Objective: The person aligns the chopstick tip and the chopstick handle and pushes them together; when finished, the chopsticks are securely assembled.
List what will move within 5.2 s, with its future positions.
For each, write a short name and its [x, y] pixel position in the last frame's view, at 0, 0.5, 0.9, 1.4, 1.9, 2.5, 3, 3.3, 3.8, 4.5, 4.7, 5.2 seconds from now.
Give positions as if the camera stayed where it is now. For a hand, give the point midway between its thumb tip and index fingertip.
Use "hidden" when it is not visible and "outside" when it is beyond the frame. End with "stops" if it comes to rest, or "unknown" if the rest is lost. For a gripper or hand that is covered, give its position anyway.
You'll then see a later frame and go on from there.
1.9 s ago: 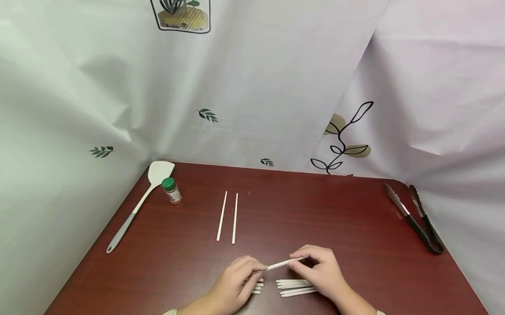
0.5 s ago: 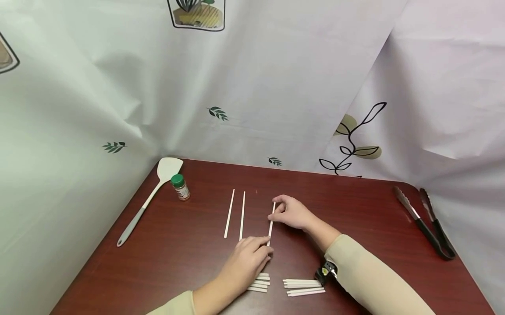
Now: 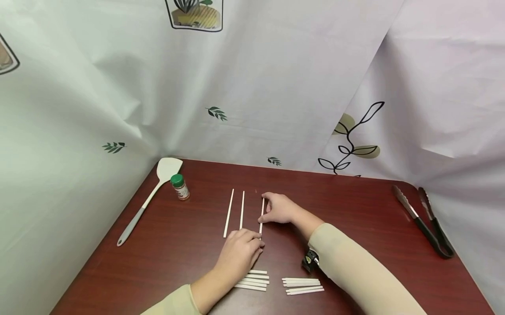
left hand: [260, 250] [255, 244] [253, 244] [255, 242] [262, 252] [264, 270] [261, 274] [260, 278] [261, 280] [261, 280] [260, 280] [264, 273]
right hand: [257, 209] [252, 206] [250, 205] [254, 199] [271, 210] [293, 235] [287, 272] [284, 285] [283, 291] [285, 297] [285, 294] [286, 279]

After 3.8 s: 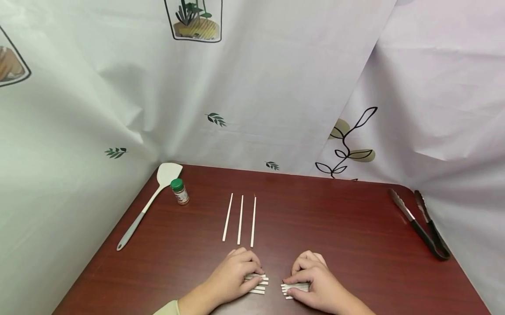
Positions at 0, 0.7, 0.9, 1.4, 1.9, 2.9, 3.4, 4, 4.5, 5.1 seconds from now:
white chopstick handle: [252, 276] [252, 274] [253, 274] [256, 268] [263, 276] [267, 280] [269, 280] [270, 281] [268, 274] [277, 266]
white chopstick tip: [297, 284] [299, 287] [299, 285] [301, 274] [298, 282] [294, 283] [295, 283] [294, 283] [294, 274] [301, 250]
left hand: [260, 282] [260, 282] [259, 282] [262, 275] [269, 282] [271, 288] [272, 288] [272, 289] [270, 280] [273, 282]
right hand: [281, 293] [283, 299] [283, 295] [284, 280] [277, 286] [278, 288] [278, 289] [277, 290] [283, 277] [301, 246]

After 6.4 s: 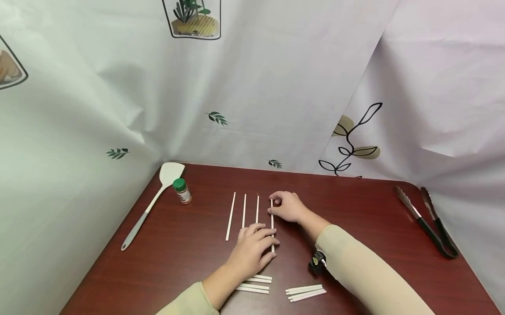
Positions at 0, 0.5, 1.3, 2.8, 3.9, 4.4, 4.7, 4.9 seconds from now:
left hand: [274, 253] [272, 248] [270, 246] [262, 271] [265, 289] stops
right hand: [266, 207] [265, 206] [276, 200] [293, 260] [291, 298] stops

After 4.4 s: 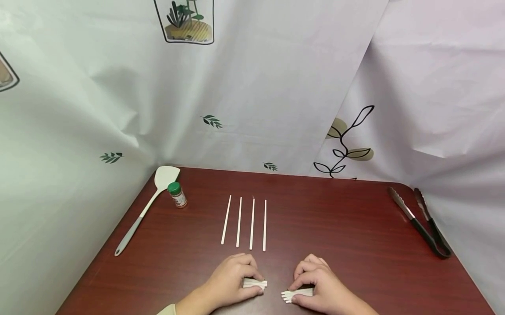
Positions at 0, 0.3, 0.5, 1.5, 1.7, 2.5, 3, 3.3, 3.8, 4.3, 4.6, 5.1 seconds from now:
white chopstick handle: [252, 281] [252, 280] [252, 279] [255, 271] [260, 276] [262, 281] [267, 283] [268, 281] [269, 281] [268, 274] [274, 273] [287, 274]
white chopstick tip: [299, 290] [299, 290] [299, 291] [298, 278] [295, 282] [290, 285] [290, 286] [292, 282] [293, 282] [296, 272] [302, 263] [302, 239]
left hand: [260, 292] [259, 291] [259, 289] [260, 276] [264, 282] [268, 288] [269, 291] [270, 289] [271, 288] [270, 280] [273, 282] [285, 289]
right hand: [287, 302] [288, 303] [288, 303] [286, 279] [283, 284] [280, 289] [281, 288] [283, 288] [283, 289] [287, 278] [298, 262] [302, 235]

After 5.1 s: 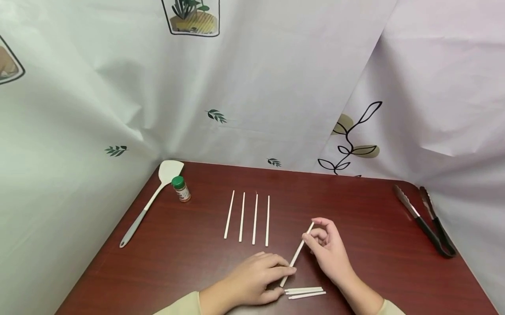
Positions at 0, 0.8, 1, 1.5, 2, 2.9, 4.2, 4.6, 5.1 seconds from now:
white chopstick handle: [290, 270] [288, 243] [286, 241] [284, 239] stops
white chopstick tip: [305, 236] [286, 214] [285, 214] [283, 212] stops
white chopstick handle: hidden hidden hidden hidden hidden hidden [256, 273] [255, 278] [257, 283]
left hand: [288, 285] [289, 255] [288, 251] [285, 246] [285, 243] [275, 261] [255, 282] [254, 285] [258, 290]
right hand: [306, 232] [283, 207] [281, 208] [280, 204] [280, 200] [307, 215] [294, 297] [294, 301] [296, 303]

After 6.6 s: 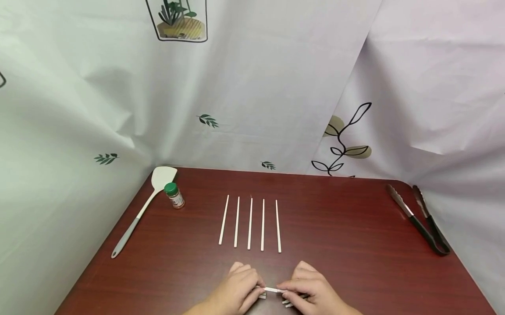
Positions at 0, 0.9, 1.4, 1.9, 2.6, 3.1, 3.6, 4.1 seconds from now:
white chopstick handle: [260, 288] [260, 289] [263, 287] [268, 286] [286, 258] [300, 251] [303, 243] [298, 244]
white chopstick tip: [295, 293] [295, 294] [296, 290] [299, 289] [317, 250] [318, 227] [305, 215] [297, 218]
left hand: [262, 293] [263, 295] [265, 292] [270, 291] [286, 264] [300, 266] [305, 257] [301, 254]
right hand: [277, 296] [277, 300] [281, 295] [281, 295] [312, 255] [317, 219] [300, 206] [292, 211]

